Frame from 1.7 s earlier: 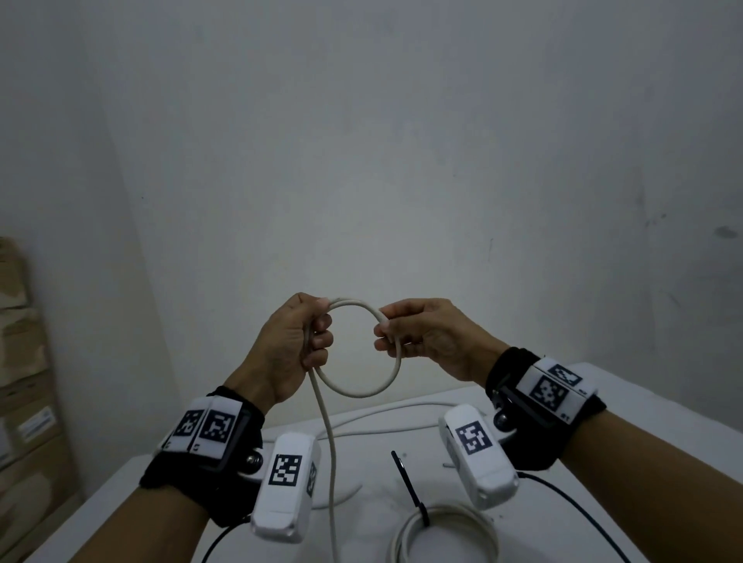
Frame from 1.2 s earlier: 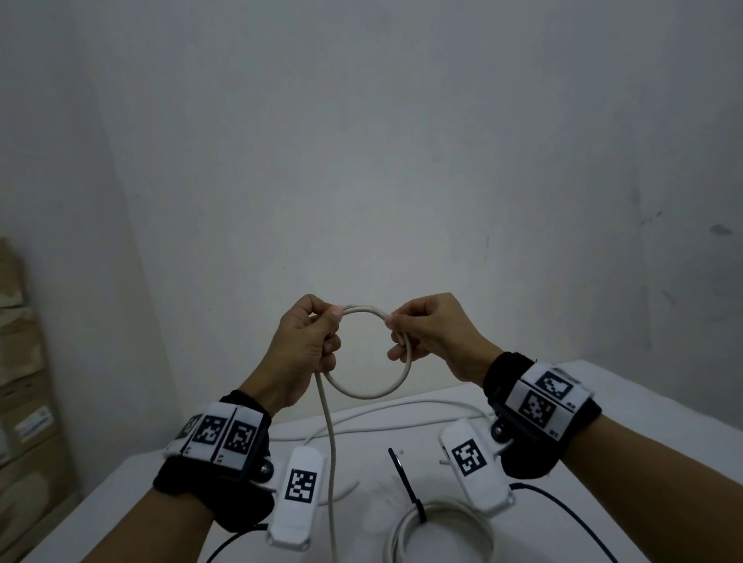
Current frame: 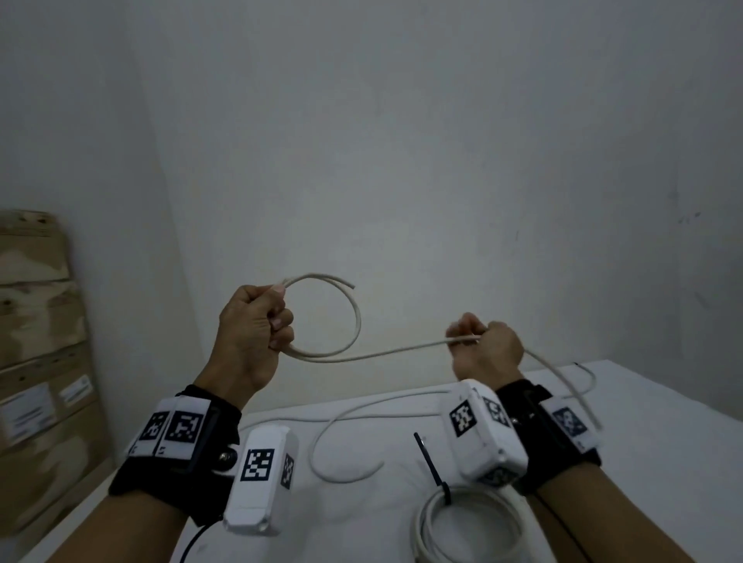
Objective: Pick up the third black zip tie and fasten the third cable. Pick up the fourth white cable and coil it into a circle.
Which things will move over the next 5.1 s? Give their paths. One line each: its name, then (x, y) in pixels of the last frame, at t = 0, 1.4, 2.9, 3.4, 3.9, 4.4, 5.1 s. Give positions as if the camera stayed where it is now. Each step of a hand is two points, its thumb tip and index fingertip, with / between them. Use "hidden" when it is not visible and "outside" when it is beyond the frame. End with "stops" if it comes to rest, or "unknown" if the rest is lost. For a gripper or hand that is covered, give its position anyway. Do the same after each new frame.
off-white cable: (348, 337) (410, 420) (416, 405) (386, 427) (236, 465) (91, 523) (105, 497)
black zip tie: hidden (150, 532) (150, 532) (150, 532) (150, 532) (150, 532) (210, 509)
left hand: (281, 292)/(269, 297) (400, 367)/(397, 369) (377, 357)/(406, 373) (358, 361)/(385, 377) (222, 402)/(220, 434) (73, 459)/(72, 481) (79, 436)/(57, 467)
right hand: (484, 326)/(472, 317) (391, 341)/(400, 368) (426, 320)/(407, 341) (384, 349)/(375, 367) (299, 385)/(290, 407) (178, 520)/(174, 526) (214, 500)/(223, 502)

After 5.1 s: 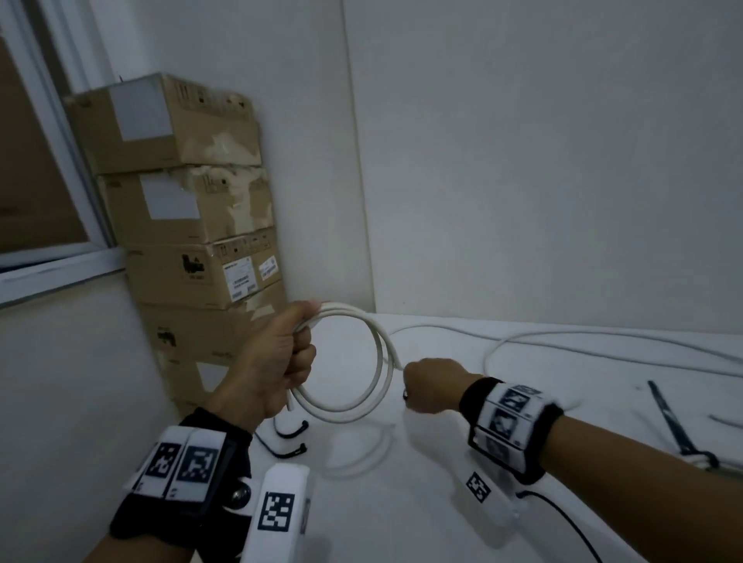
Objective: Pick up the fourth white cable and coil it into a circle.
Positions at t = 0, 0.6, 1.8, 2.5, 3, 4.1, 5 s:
off-white cable: (344, 363) (621, 340) (711, 429) (689, 443) (723, 490) outside outside
black zip tie: (405, 396) outside (722, 331) (709, 356) (717, 407) outside outside
left hand: (316, 302)/(309, 326) (582, 273)/(599, 272) (688, 349)/(716, 347) (657, 362)/(670, 356) (705, 403)/(721, 387) (735, 402)/outside outside
right hand: (413, 390)/(423, 394) outside outside outside outside outside outside

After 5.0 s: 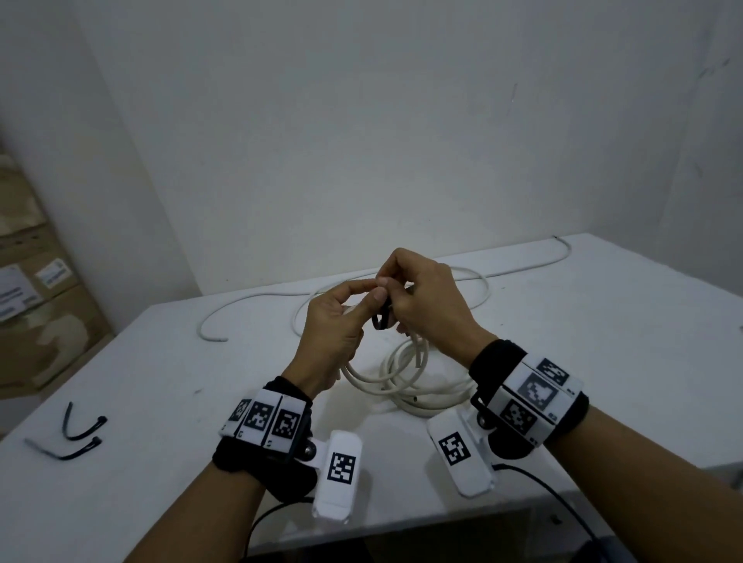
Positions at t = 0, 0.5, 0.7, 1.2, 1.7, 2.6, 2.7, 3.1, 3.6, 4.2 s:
off-white cable: (383, 354) (387, 357) (400, 353) (398, 366) (403, 356) (402, 321) (413, 328) (432, 345) (433, 362) (435, 362)
black zip tie: (384, 311) (382, 272) (379, 261) (391, 282) (400, 265) (380, 251) (385, 260) (408, 294) (413, 306) (414, 305)
left hand: (381, 283)/(384, 284) (379, 301)/(387, 297) (390, 317)/(396, 312) (388, 304)/(401, 302) (396, 293)/(410, 301) (356, 290)/(365, 290) (367, 309)/(374, 300) (397, 321)/(405, 319) (407, 349)/(381, 366) (408, 356)/(391, 371)
right hand: (385, 277)/(385, 285) (383, 228)/(383, 240) (376, 194)/(380, 208) (388, 227)/(389, 237) (407, 207)/(401, 222) (430, 291)/(425, 269) (439, 295)/(433, 281) (458, 316)/(460, 318) (467, 336)/(467, 339) (463, 347)/(469, 346)

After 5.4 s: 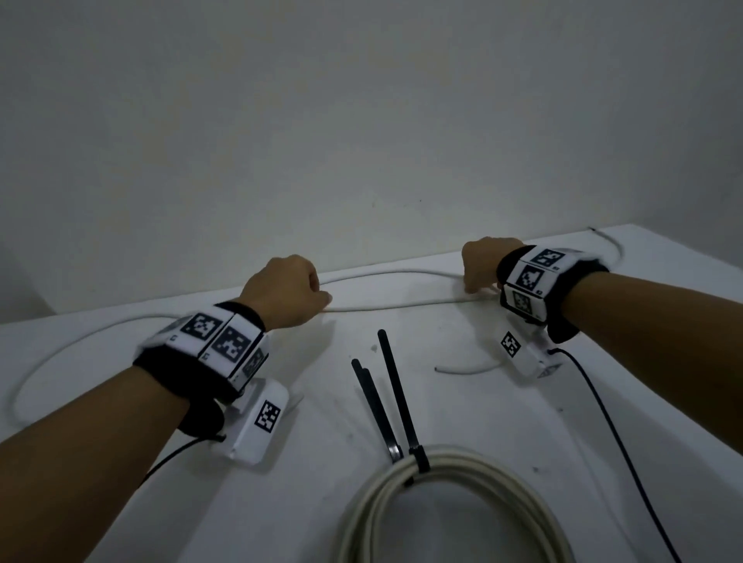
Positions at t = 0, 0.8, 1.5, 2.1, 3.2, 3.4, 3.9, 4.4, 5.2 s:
white cable: (392, 272) (374, 184) hidden hidden hidden hidden outside hidden hidden
left hand: (329, 293)/(315, 297) (296, 257)/(268, 210) unknown
right hand: (468, 284)/(476, 272) (450, 198)/(452, 192) (424, 18)/(454, 34) unknown

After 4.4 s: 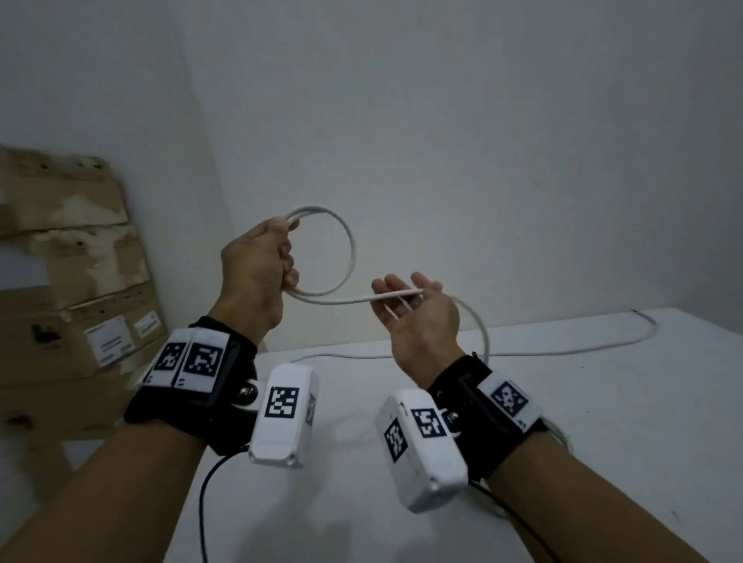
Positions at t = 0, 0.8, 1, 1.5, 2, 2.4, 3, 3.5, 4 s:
white cable: (331, 267) (401, 370) (412, 381) (436, 395) (446, 411) (439, 402) (477, 349) (465, 373) (400, 321)
left hand: (287, 225)/(300, 225) (380, 325)/(396, 339) (391, 339)/(408, 353) (433, 358)/(447, 374) (448, 362)/(443, 377) (431, 350)/(434, 362) (418, 369)/(422, 361) (425, 304)/(450, 325) (345, 288)/(351, 300)
right hand: (427, 283)/(405, 274) (445, 300)/(443, 315) (488, 295)/(478, 298) (461, 314)/(450, 332) (416, 339)/(414, 364) (424, 345)/(422, 345) (475, 288)/(474, 301) (443, 311)/(447, 311) (456, 341)/(484, 367)

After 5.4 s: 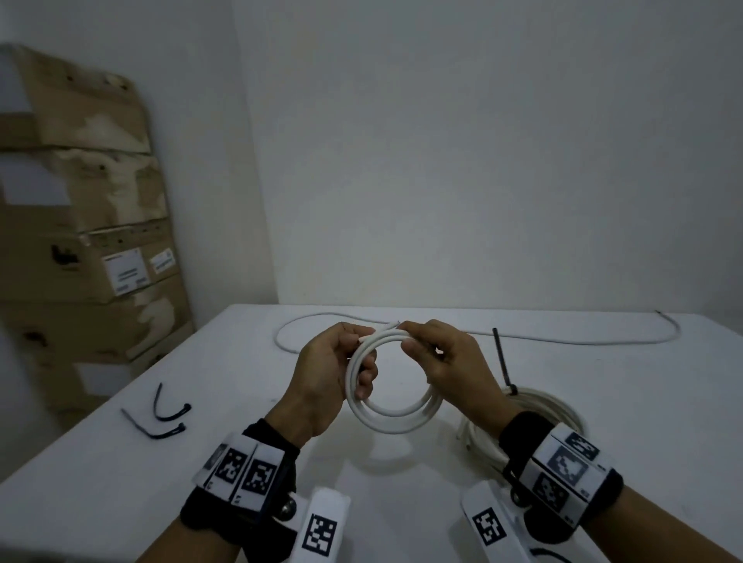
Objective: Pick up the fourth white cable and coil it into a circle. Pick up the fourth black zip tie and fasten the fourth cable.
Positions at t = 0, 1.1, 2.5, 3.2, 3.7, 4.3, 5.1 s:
white cable: (394, 380) (257, 408) (135, 437) (284, 389) (475, 358) (517, 358) (510, 374)
black zip tie: (164, 416) (164, 416) (162, 418) (371, 339) (589, 325) (525, 376) (508, 321)
left hand: (357, 340)/(375, 343) (222, 368)/(214, 388) (112, 386)/(91, 395) (260, 345)/(252, 354) (448, 313)/(452, 320) (495, 309)/(490, 321) (502, 327)/(519, 332)
right hand: (401, 338)/(391, 323) (278, 352)/(274, 365) (183, 399)/(194, 405) (365, 305)/(350, 301) (587, 350)/(593, 336) (540, 415)/(542, 431) (509, 364)/(504, 369)

